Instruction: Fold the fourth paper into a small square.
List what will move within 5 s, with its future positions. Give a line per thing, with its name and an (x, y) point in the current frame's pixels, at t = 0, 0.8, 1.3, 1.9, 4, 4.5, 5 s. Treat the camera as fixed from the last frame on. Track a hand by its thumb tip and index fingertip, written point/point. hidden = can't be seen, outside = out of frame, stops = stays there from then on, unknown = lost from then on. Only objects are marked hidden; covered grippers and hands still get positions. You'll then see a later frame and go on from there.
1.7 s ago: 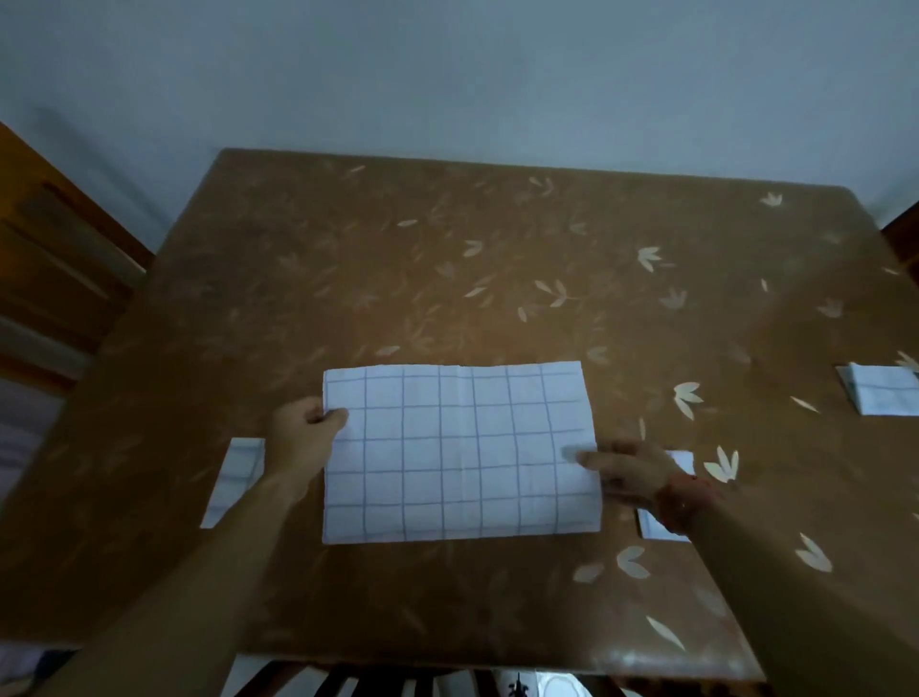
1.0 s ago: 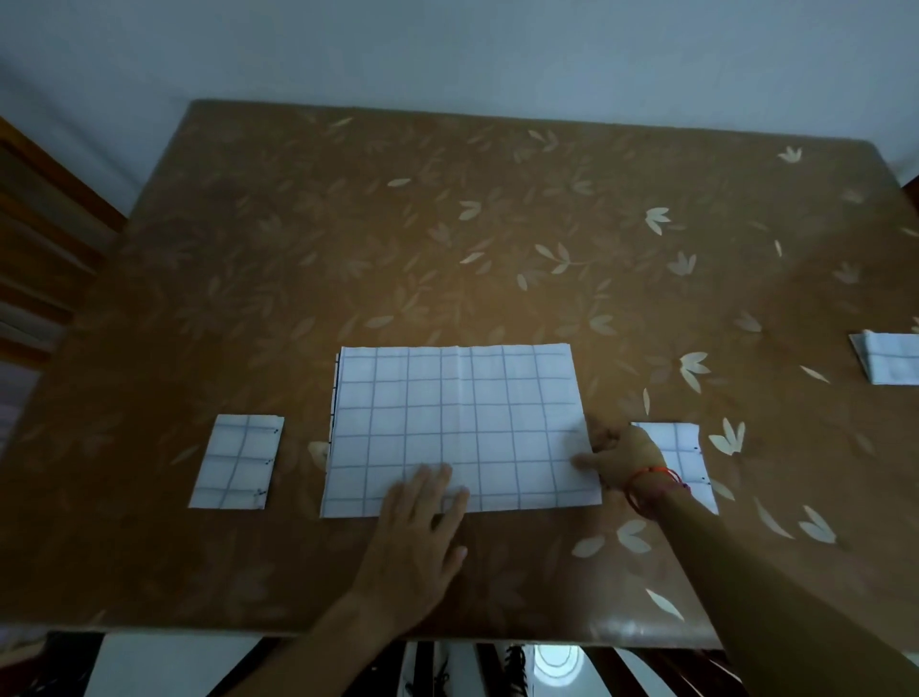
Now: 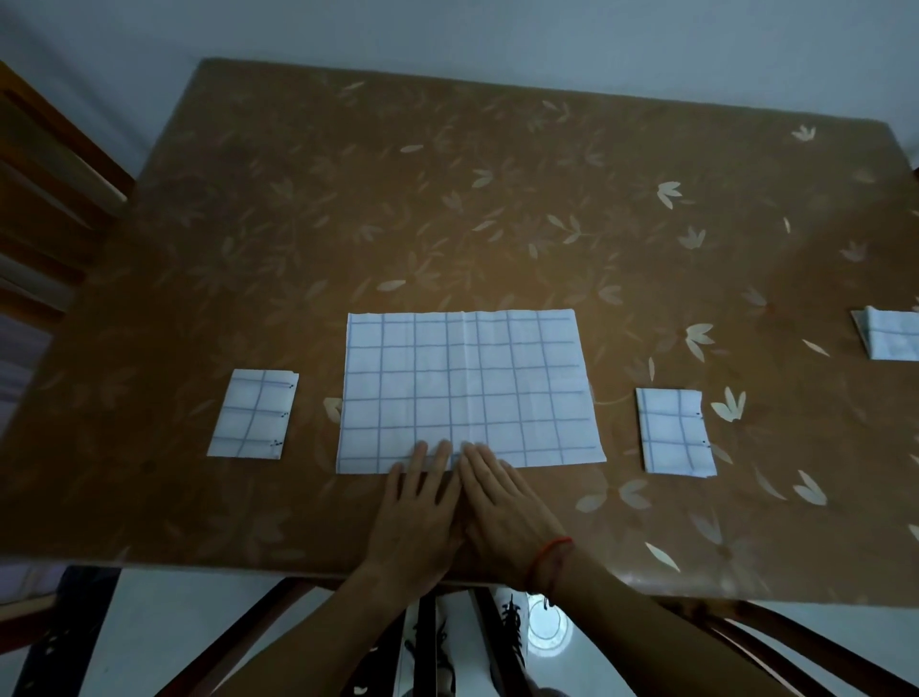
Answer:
white grid-patterned paper: (467, 388) (467, 388) (467, 388) (467, 389) hidden (476, 478) (458, 458)
left hand: (468, 519)/(456, 467) (399, 511)/(371, 477) (395, 520)/(371, 477) (392, 515)/(372, 473) unknown
right hand: (464, 511)/(466, 462) (550, 508)/(572, 460) (592, 450)/(602, 444) (573, 420)/(587, 433) unknown

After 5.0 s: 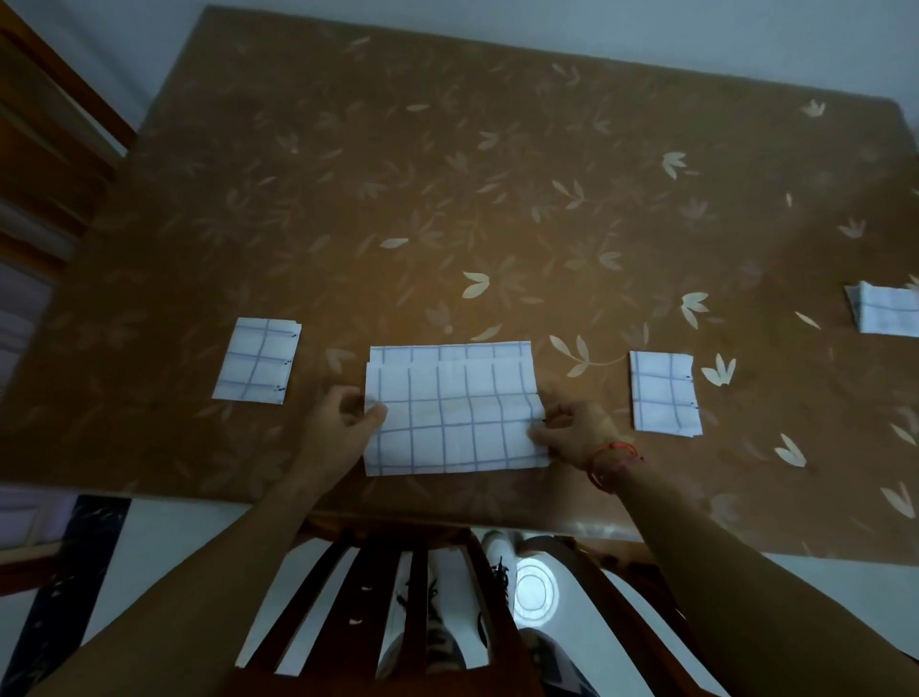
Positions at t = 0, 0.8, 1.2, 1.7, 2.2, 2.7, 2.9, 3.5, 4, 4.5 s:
left hand: (385, 403)/(369, 392) (414, 475)/(424, 440) (449, 511)/(445, 460) (450, 514)/(445, 461) (451, 513)/(443, 460) (424, 509)/(406, 457) (408, 518)/(388, 461) (436, 488)/(428, 446) (454, 498)/(450, 454) (453, 497)/(450, 456)
right hand: (526, 432)/(537, 423) (529, 415)/(543, 402) (530, 415)/(544, 402) (535, 413)/(549, 398) (451, 506)/(457, 446) (454, 522)/(475, 458) (511, 513)/(536, 460) (541, 421)/(550, 413) (545, 396)/(544, 417) (514, 387)/(527, 398)

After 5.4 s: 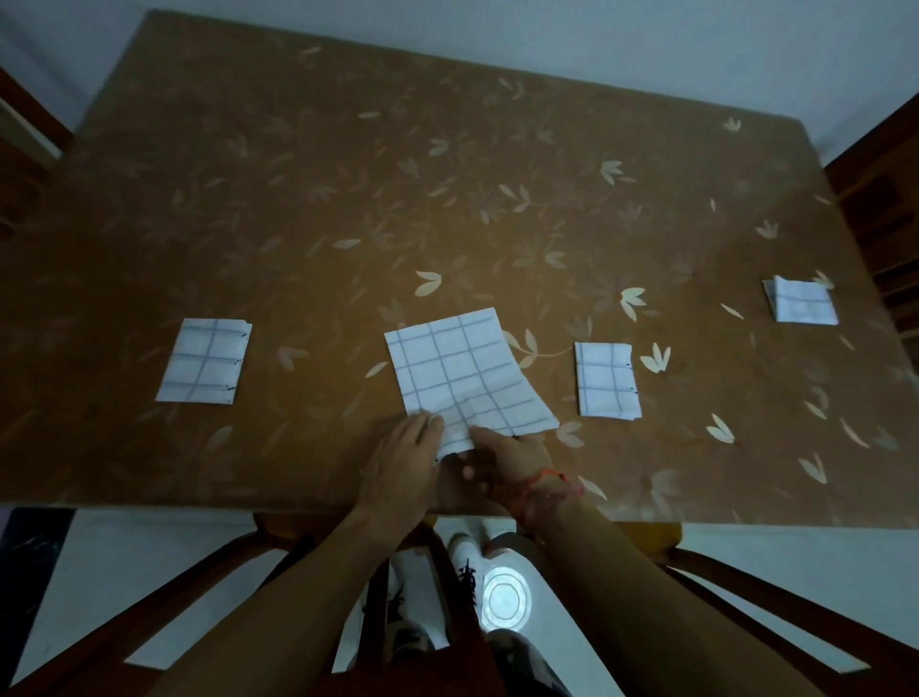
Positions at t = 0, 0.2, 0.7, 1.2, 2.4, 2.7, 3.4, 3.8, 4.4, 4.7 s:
white grid-patterned paper: (462, 379) (457, 388) (438, 421) (443, 408) (432, 408) stops
left hand: (435, 450)/(436, 411) (412, 451)/(423, 419) (393, 489)/(397, 447) (378, 442)/(376, 436) (390, 427)/(384, 398) (406, 424)/(404, 383) (401, 420)/(392, 377) stops
right hand: (465, 433)/(465, 442) (504, 495)/(505, 504) (522, 486)/(516, 474) (488, 434)/(495, 422) (478, 392)/(484, 386) (474, 402)/(487, 413) (479, 398)/(495, 421) (446, 416)/(462, 386) (433, 489)/(459, 431) (449, 490)/(479, 436)

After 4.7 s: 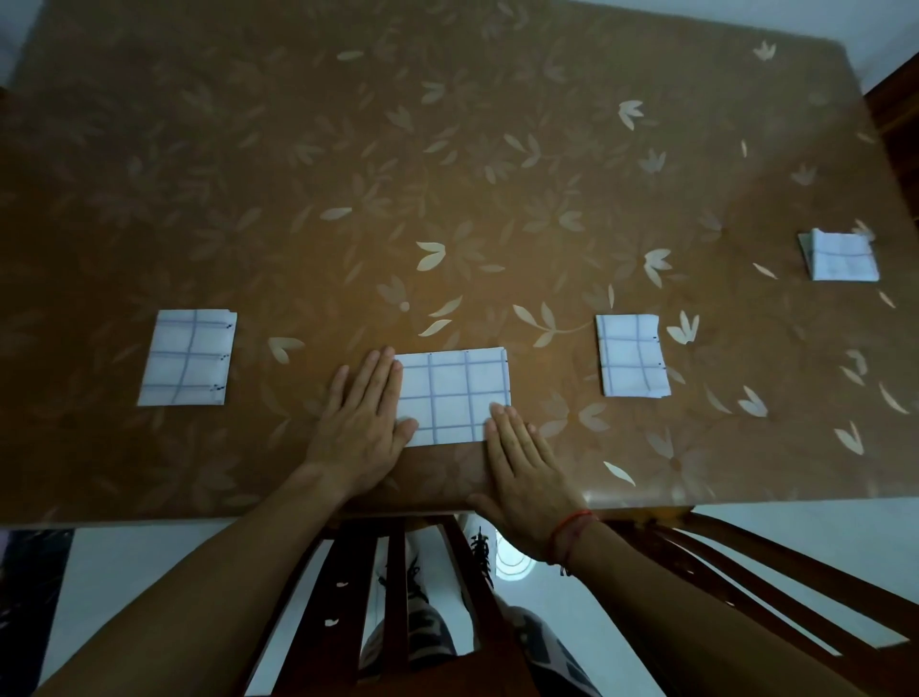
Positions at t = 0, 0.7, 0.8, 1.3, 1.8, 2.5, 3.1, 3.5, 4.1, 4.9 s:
white grid-patterned paper: (444, 398) (444, 398) (444, 398) (446, 397) (453, 387) (463, 407) (457, 413) (456, 400) stops
left hand: (411, 416)/(392, 364) (417, 409)/(396, 353) (418, 410)/(397, 352) (418, 411)/(396, 351) (406, 407)/(400, 363) (412, 444)/(423, 427) (418, 440)/(410, 444) (413, 414)/(410, 424) (415, 418)/(422, 388) (410, 422)/(410, 382)
right hand: (468, 486)/(496, 424) (463, 348)/(455, 331) (454, 340)/(457, 335) (433, 360)/(444, 344) (477, 359)/(478, 354) (485, 428)/(494, 422) (496, 469)/(490, 428) (487, 400)/(494, 408) (475, 381)/(489, 404) (407, 462)/(418, 400)

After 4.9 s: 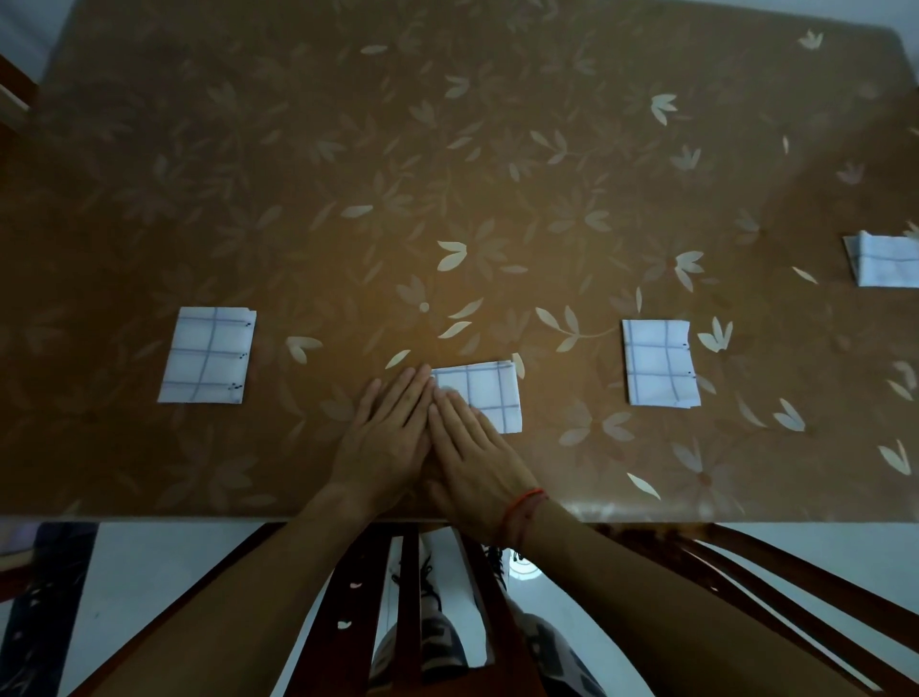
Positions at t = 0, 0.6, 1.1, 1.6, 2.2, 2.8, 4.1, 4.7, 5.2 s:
white grid-patterned paper: (471, 398) (471, 398) (471, 398) (471, 403) (479, 409) (332, 407) hidden outside outside
left hand: (427, 426)/(428, 384) (428, 423)/(426, 382) (433, 421)/(429, 383) (434, 397)/(445, 366) (446, 391)/(443, 350) (301, 421)/(290, 384) outside outside outside
right hand: (423, 467)/(436, 404) (486, 466)/(511, 404) (488, 418)/(514, 379) (490, 410)/(505, 359) (484, 372)/(480, 357) (373, 363)/(379, 369) unknown

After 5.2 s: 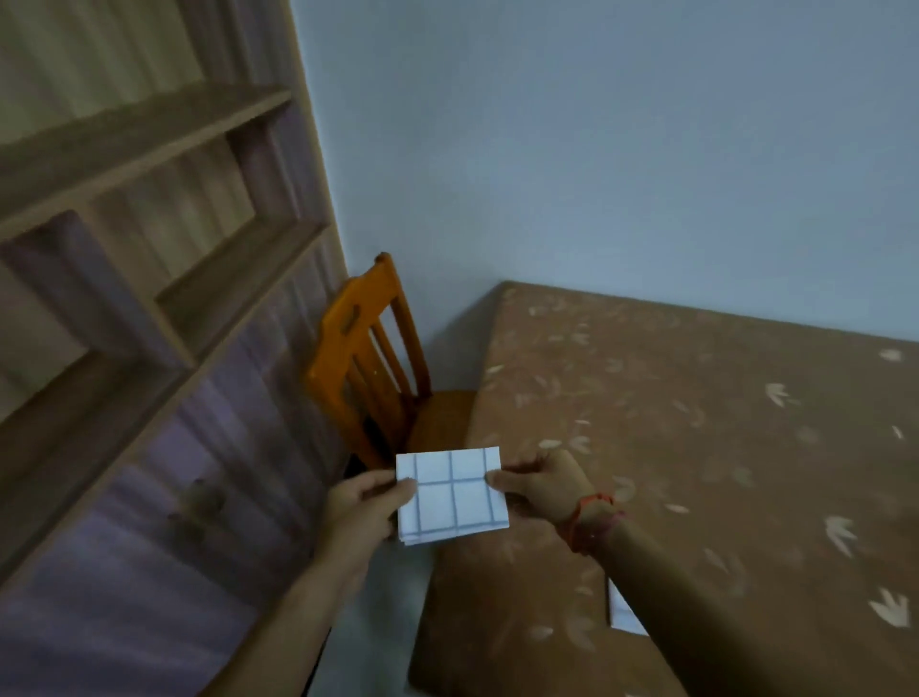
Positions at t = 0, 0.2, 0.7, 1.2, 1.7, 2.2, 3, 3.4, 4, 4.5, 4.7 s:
white grid-patterned paper: (451, 494) (489, 445) (529, 393) (556, 352) (560, 348) (571, 345) stops
left hand: (414, 485)/(414, 476) (451, 446)/(450, 436) (500, 396)/(502, 391) (528, 358)/(525, 353) (536, 349)/(535, 343) (547, 342)/(547, 339) (561, 352)/(564, 333) (561, 355)/(562, 345) (567, 350)/(568, 334) (547, 338)/(542, 347) (549, 350)/(546, 354)
right hand: (486, 476)/(494, 484) (523, 440)/(526, 440) (562, 404)/(568, 403) (581, 362)/(585, 361) (585, 357)/(587, 362) (595, 354)/(596, 352) (578, 343)/(582, 332) (569, 350)/(573, 335) (578, 367)/(589, 353) (602, 349)/(600, 356) (601, 354)/(598, 358)

